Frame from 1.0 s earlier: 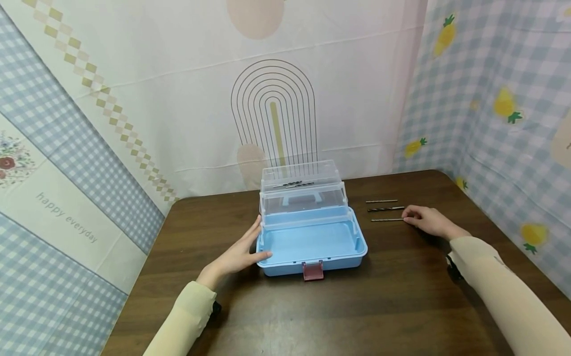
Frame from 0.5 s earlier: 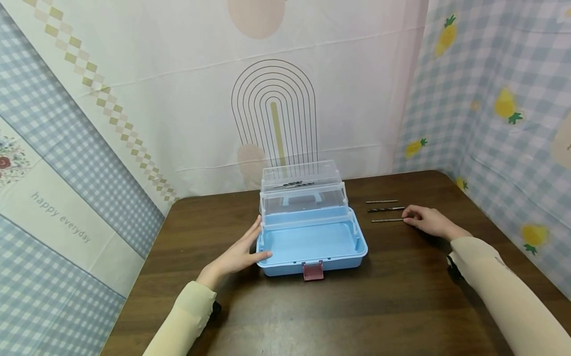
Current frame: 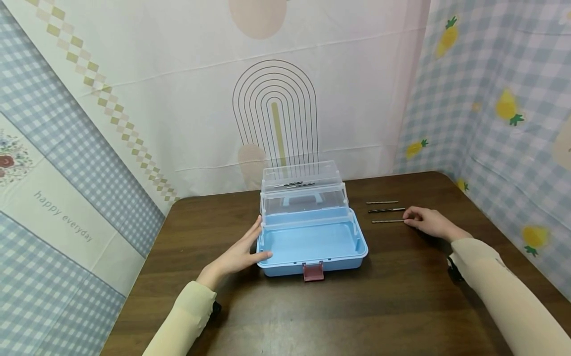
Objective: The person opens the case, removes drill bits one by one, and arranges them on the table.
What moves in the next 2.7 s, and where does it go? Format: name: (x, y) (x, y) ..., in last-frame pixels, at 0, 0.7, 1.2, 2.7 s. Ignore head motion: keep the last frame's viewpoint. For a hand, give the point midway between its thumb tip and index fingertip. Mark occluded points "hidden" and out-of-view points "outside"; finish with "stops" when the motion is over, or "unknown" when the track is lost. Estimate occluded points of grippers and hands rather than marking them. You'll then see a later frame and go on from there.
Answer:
right hand: (405, 220) (405, 218) (403, 202) (313, 161)

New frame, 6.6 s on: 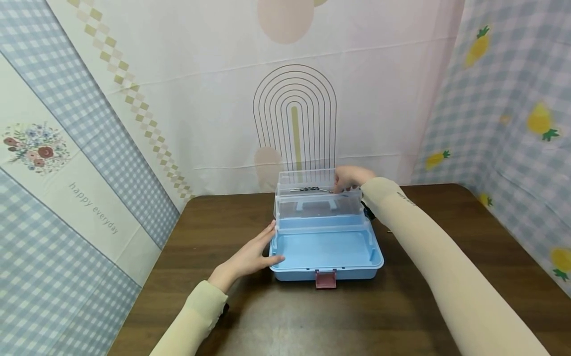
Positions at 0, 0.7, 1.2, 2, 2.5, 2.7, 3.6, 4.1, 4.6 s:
thin dark twist drill bit: (327, 190) (333, 184) (336, 164) (382, 156) (406, 166) (411, 183) (408, 217) (406, 221) (408, 226)
left hand: (283, 241) (284, 239) (289, 231) stops
right hand: (340, 191) (342, 184) (338, 162) (377, 150) (399, 159) (399, 176) (396, 216) (395, 221) (403, 225)

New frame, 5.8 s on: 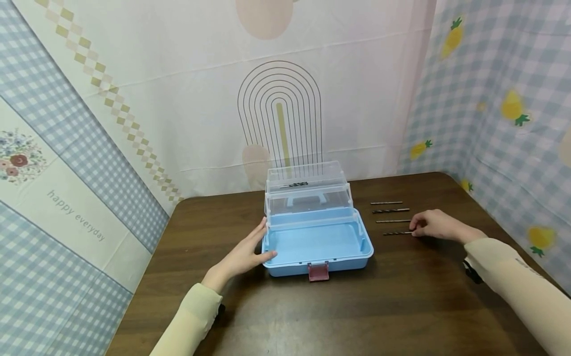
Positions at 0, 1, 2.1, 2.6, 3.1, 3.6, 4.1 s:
right hand: (412, 232) (408, 199) (318, 179) (296, 188) (289, 187) stops

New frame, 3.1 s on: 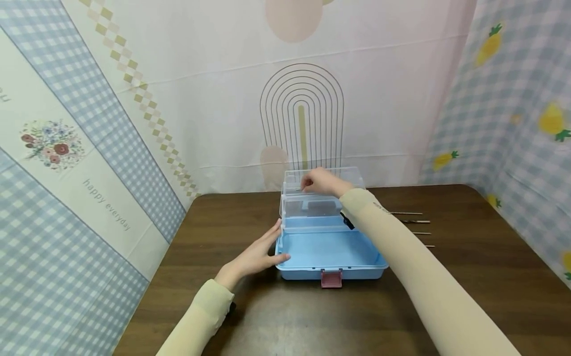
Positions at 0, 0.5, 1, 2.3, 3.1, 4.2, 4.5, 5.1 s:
black twist drill bit with silver shank: (311, 188) (309, 187) (308, 187) (322, 175) (405, 170) (450, 197) (442, 208) (425, 223)
right hand: (305, 191) (302, 188) (304, 189) (323, 162) (414, 159) (468, 190) (460, 200) (443, 216)

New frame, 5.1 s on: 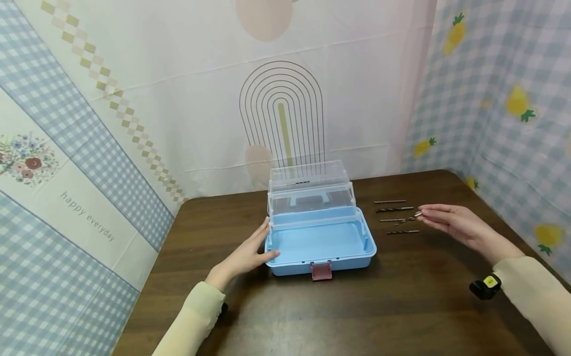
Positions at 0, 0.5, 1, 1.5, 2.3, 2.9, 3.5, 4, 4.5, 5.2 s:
black twist drill bit with silver shank: (407, 220) (403, 230) (401, 238) (404, 241) (408, 241) (407, 240) (405, 239) (405, 238) (410, 244) (410, 244)
right hand: (426, 212) (421, 223) (419, 231) (420, 237) (424, 238) (421, 239) (419, 239) (419, 236) (425, 225) (418, 198)

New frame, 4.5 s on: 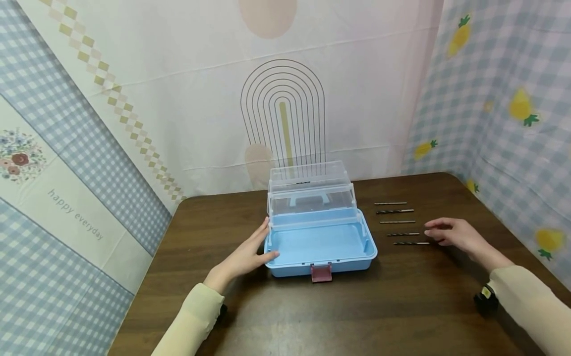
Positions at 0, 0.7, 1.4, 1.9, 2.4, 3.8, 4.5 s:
right hand: (425, 228) (419, 200) (394, 167) (371, 151) (342, 158) (298, 180) (293, 187)

